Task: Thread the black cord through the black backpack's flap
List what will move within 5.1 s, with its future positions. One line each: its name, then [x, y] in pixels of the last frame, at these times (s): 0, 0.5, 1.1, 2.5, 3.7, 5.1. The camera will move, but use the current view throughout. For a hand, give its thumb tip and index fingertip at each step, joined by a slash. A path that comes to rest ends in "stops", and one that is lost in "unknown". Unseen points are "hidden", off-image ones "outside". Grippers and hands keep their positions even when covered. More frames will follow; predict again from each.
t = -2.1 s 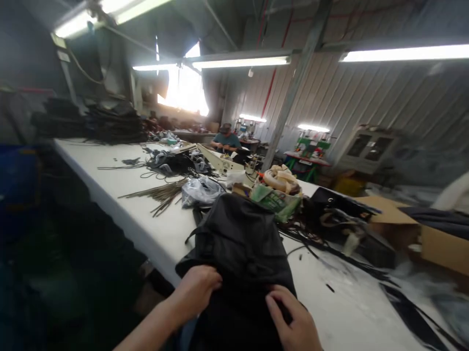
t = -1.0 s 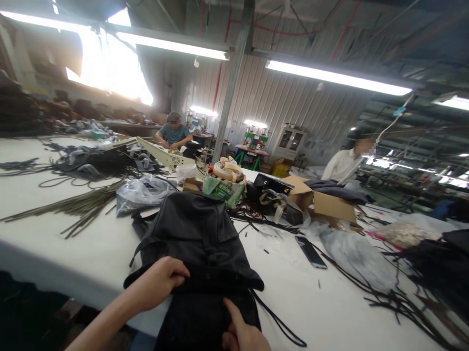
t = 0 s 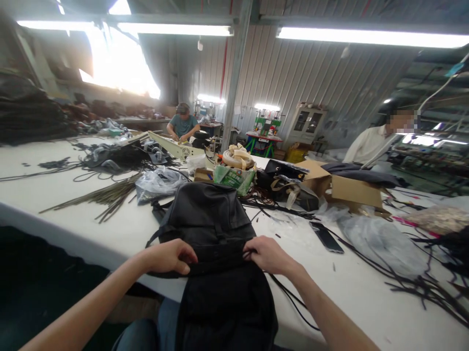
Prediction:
black cord: [292, 296] [290, 295] [299, 320] [285, 297] [291, 301] [272, 274]
left hand: [183, 274]/[194, 270] [187, 261]/[182, 263] [191, 276]/[199, 272] [188, 281]/[197, 276] [204, 274]/[203, 277] [237, 282]/[236, 287]
right hand: [252, 256]/[243, 258] [240, 253]/[242, 250] [244, 263]/[245, 268] [212, 288]/[211, 304] [210, 285]/[206, 295] [261, 214]/[265, 218]

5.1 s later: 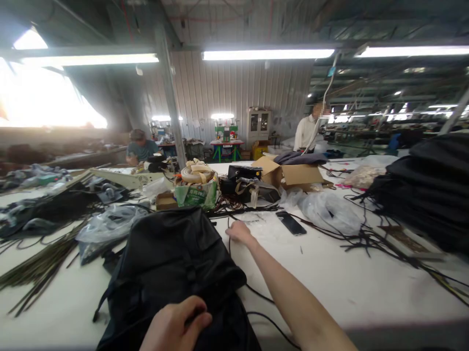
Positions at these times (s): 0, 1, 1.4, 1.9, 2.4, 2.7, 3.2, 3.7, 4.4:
black backpack: [176, 283] [176, 293] [180, 291] [173, 291] [173, 289] [173, 289] [174, 296] [167, 305] [79, 331]
black cord: [248, 285] [245, 314] [275, 297] [279, 295] [280, 292] [281, 291] [185, 263] [127, 191] [85, 233]
left hand: [205, 316]/[207, 322] [201, 298]/[205, 301] [201, 296]/[201, 295] [199, 297]/[200, 299] [203, 299]/[206, 299] [212, 301]/[209, 302] [189, 259]/[188, 271] [102, 143]/[92, 155] [76, 224]/[123, 211]
right hand: [226, 225]/[231, 227] [236, 283]/[241, 285] [225, 299]/[226, 295] [226, 310]/[228, 319] [223, 307]/[223, 316] [224, 308]/[222, 317] [245, 320]/[234, 297] [225, 309]/[224, 292] [114, 254]/[119, 254]

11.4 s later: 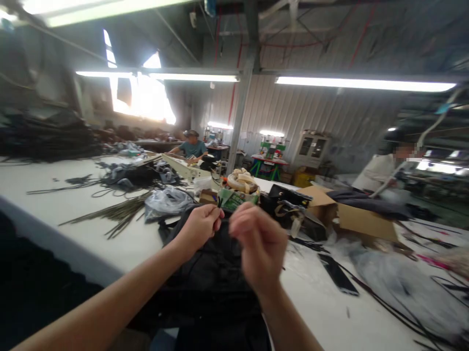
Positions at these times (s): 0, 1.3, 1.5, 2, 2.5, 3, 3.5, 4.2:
black backpack: [213, 273] [213, 273] [213, 273] [213, 273] [213, 273] [196, 281] [203, 285] [211, 277]
black cord: hidden [231, 180] [231, 180] [193, 188] [178, 175] [138, 331] [185, 303] [150, 329]

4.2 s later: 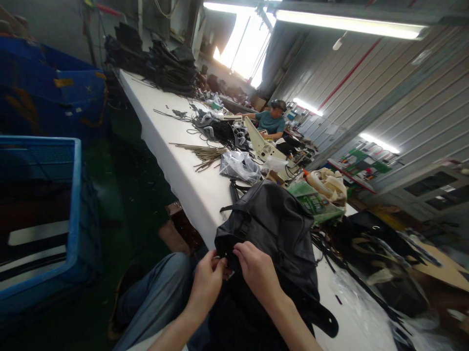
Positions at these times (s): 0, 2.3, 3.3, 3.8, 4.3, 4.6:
black backpack: [273, 258] [272, 264] [277, 264] [282, 267] stops
black cord: [224, 261] hidden hidden [219, 242] [224, 240] [224, 241]
left hand: [228, 257]/[227, 256] [155, 190]/[152, 192] unknown
right hand: [238, 250]/[233, 252] [239, 251]/[228, 246] [234, 231]/[233, 243] [232, 246]/[229, 253] stops

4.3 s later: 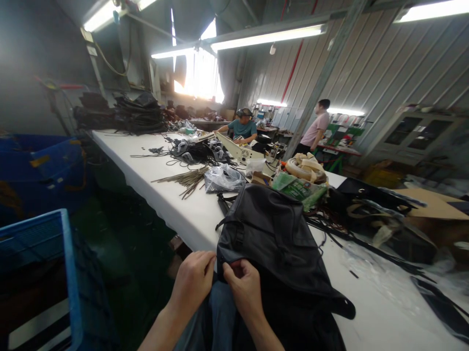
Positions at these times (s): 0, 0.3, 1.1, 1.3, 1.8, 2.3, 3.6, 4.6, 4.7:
black cord: [216, 257] [217, 259] [252, 271] [319, 271] [336, 287] [295, 295] [236, 307] [237, 298] [251, 264]
left hand: [212, 257]/[218, 260] [213, 260]/[220, 262] [204, 252]/[202, 245] [200, 249]/[199, 243] [221, 270]/[236, 250] [247, 286]/[246, 283] [244, 267]/[249, 273] [254, 247]/[252, 255] [256, 229]/[254, 239]
right hand: [224, 263]/[226, 270] [224, 262]/[225, 269] [272, 266]/[269, 266] [332, 270]/[332, 269] [342, 292]/[334, 278] [300, 301]/[295, 296] [248, 269]/[243, 282] [250, 274]/[243, 278] [251, 284]/[246, 279]

